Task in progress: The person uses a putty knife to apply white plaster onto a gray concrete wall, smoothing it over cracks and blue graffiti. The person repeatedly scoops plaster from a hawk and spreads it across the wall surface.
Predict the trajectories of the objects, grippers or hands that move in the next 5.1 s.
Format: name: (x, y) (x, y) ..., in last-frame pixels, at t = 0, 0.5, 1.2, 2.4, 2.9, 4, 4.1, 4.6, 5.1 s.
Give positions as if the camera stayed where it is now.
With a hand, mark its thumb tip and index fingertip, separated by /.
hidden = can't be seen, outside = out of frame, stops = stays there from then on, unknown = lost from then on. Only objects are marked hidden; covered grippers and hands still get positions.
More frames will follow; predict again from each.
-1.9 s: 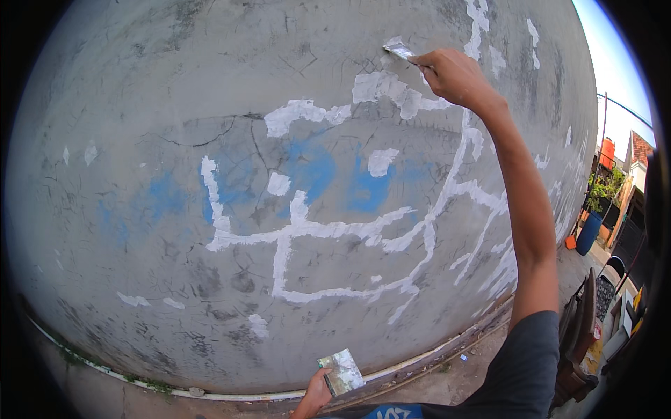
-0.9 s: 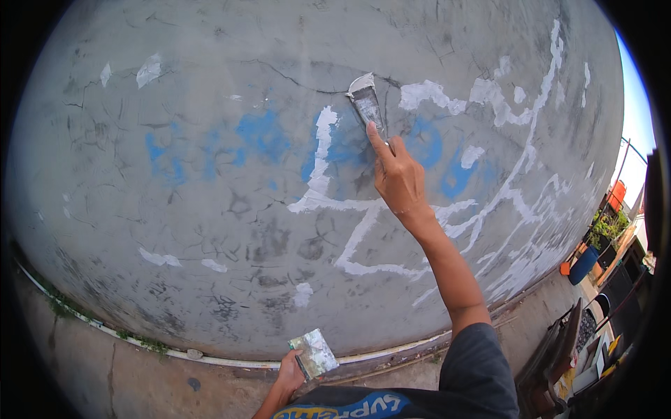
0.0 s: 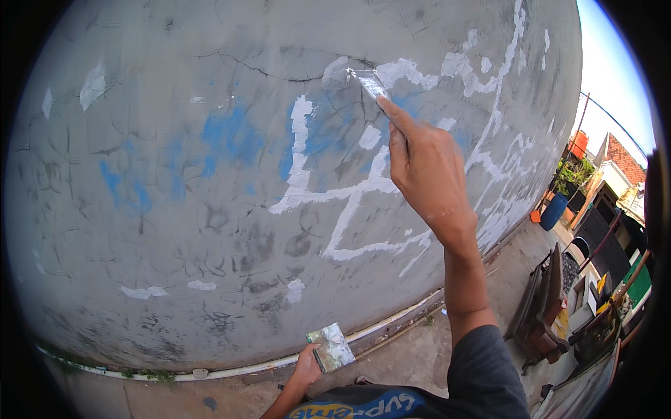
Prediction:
narrow putty knife with yellow handle: (379, 94) (342, 93) (332, 97) (321, 117) (345, 117) (331, 98) (317, 106) (345, 89) (333, 88)
wide plaster-smeared metal scraper (hawk): (330, 348) (329, 349) (319, 392) (258, 372) (261, 374) (243, 378) stops
left hand: (318, 344)/(330, 340) (317, 348)/(327, 342) (305, 393)/(313, 384) (247, 365)/(262, 363) (250, 368)/(266, 366) (230, 371)/(246, 368) stops
right hand: (397, 137)/(385, 105) (358, 133)/(346, 92) (350, 129)/(335, 104) (328, 148)/(327, 118) (353, 146)/(353, 118) (325, 123)/(338, 97) (306, 136)/(320, 112) (347, 102)/(352, 92) (333, 101)/(342, 90)

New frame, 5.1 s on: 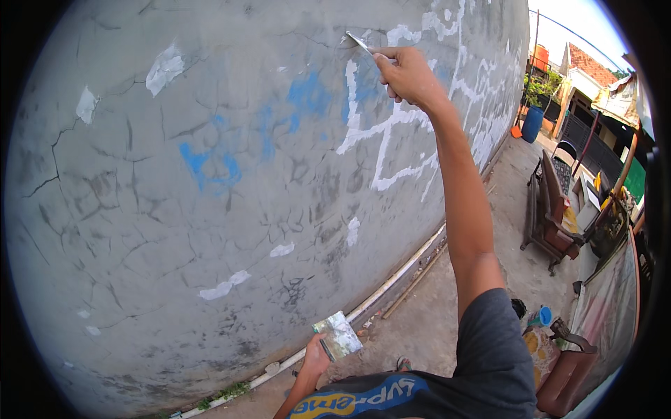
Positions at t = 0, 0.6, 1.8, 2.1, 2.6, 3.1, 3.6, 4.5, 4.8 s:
narrow putty knife with yellow handle: (370, 51) (366, 65) (397, 47) (371, 44) (364, 11) (348, 24) (360, 25) (341, 254) (366, 268)
wide plaster-smeared metal scraper (hawk): (337, 336) (334, 338) (335, 335) (338, 328) (357, 294) (366, 282) (367, 281) (314, 278) (304, 279)
left hand: (324, 334)/(335, 327) (322, 336)/(333, 328) (323, 334)/(333, 326) (324, 327)/(333, 318) (346, 297)/(350, 287) (356, 286)/(359, 276) (357, 285)/(360, 276) (303, 277)/(306, 269) (290, 283)/(287, 270)
right hand: (377, 59)/(373, 52) (367, 83)/(367, 66) (418, 40)/(409, 38) (388, 25)/(386, 29) (370, 7)/outside (358, 18)/(356, 7) (371, 25)/(374, 13) (362, 252)/(339, 248) (385, 263)/(366, 257)

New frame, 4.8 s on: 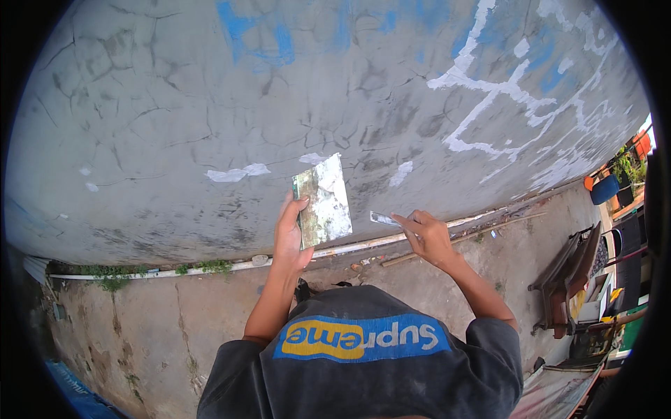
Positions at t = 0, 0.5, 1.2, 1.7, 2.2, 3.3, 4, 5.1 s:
narrow putty knife with yellow handle: (393, 221) (549, 47) outside (519, 5) outside (328, 241) (507, 32) (510, 2)
wide plaster-smeared metal scraper (hawk): (322, 202) (312, 222) (300, 228) (297, 226) (302, 225) (292, 235) (294, 235) (290, 227)
left hand: (305, 201)/(309, 183) (295, 223)/(283, 203) (282, 225)/(279, 206) (280, 223)/(278, 203) (284, 224)/(285, 201) (282, 230)/(275, 205) (278, 232)/(281, 208) (276, 224)/(279, 200)
right hand: (414, 227)/(398, 210) (555, 69)/(552, 51) (499, 6)/(499, 26) (534, 26)/(526, 36) (518, 6)/(517, 15) (353, 258)/(334, 242) (505, 41)/(510, 24) (510, 29)/(510, 5)

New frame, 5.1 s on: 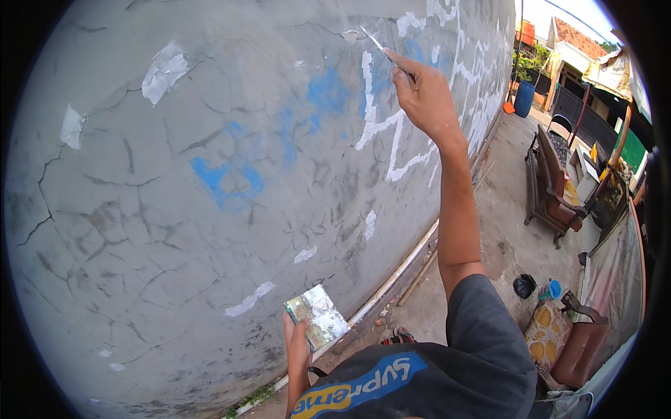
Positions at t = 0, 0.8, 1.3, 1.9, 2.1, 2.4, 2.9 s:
narrow putty knife with yellow handle: (385, 51) (365, 71) (372, 62) (385, 53) (403, 54) (375, 45) (381, 37)
wide plaster-smeared metal scraper (hawk): (317, 317) (331, 316) (342, 313) (353, 305) (355, 302) (362, 296) (365, 293)
left hand: (304, 322)/(293, 303) (320, 319)/(308, 302) (330, 317)/(317, 299) (343, 309)/(330, 293) (345, 306)/(332, 290) (352, 301)/(338, 286) (354, 298)/(340, 284)
right hand: (394, 74)/(385, 53) (369, 99)/(364, 71) (390, 86)/(377, 62) (412, 69)/(387, 53) (429, 73)/(405, 55) (405, 61)/(381, 44) (407, 54)/(387, 38)

